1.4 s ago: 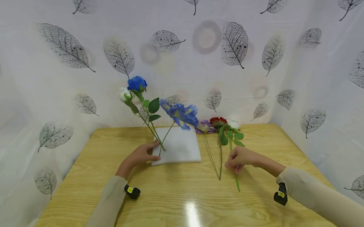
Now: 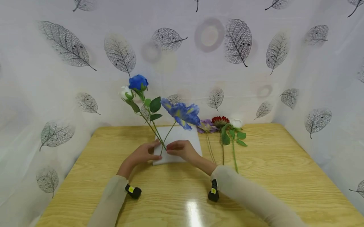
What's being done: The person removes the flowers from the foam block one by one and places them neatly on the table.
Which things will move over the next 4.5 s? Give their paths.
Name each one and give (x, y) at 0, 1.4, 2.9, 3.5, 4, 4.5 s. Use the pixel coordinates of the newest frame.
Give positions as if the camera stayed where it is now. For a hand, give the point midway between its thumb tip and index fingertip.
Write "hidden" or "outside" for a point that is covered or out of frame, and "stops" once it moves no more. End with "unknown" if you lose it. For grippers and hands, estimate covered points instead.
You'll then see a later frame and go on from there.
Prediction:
blue and yellow iris flower: (180, 117) (180, 117) (190, 112) (182, 108) (187, 104) (206, 107)
right hand: (167, 150) (160, 151) (164, 147) (172, 149) (189, 147) (212, 149)

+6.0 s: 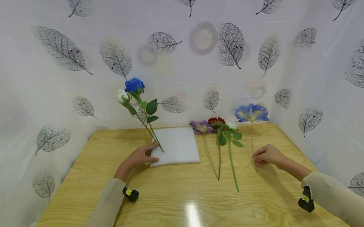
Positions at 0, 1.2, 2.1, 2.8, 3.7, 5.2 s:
blue and yellow iris flower: (252, 120) (248, 127) (247, 128) (247, 128) (242, 128) (243, 128)
right hand: (253, 159) (255, 161) (253, 161) (253, 161) (249, 159) (244, 152)

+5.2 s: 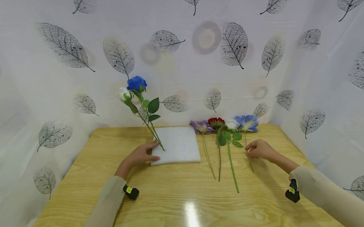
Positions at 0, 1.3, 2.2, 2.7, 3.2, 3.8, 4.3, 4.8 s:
right hand: (245, 153) (176, 142) (160, 146) stops

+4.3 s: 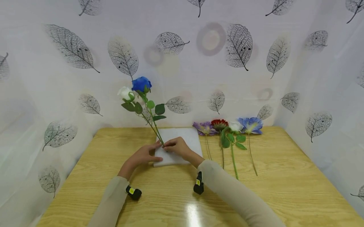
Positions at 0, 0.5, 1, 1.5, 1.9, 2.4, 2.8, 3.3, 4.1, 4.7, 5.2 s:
white rose with thin leafy stem: (143, 115) (143, 114) (144, 112) (146, 112) (150, 111) (159, 110) (165, 110) (171, 108) (184, 106) (194, 111) (218, 118)
right hand: (162, 147) (162, 147) (161, 146) (163, 147) (166, 147) (171, 147) (175, 146) (179, 144) (190, 143) (212, 149) (237, 154)

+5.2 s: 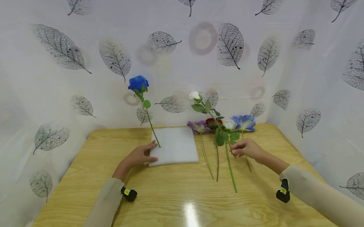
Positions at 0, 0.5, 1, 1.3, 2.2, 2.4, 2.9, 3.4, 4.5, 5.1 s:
white rose with thin leafy stem: (212, 116) (231, 123) (246, 131) (255, 131) (256, 137) (257, 139) (255, 142) (254, 143) stops
right hand: (231, 151) (248, 159) (260, 165) (264, 168) (263, 169) (261, 168) (255, 164) stops

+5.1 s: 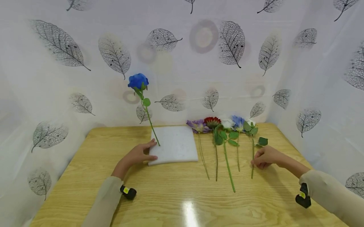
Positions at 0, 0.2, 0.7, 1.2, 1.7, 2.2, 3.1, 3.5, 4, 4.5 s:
right hand: (254, 164) (248, 157) (217, 139) (178, 135) (160, 139) (156, 140) stops

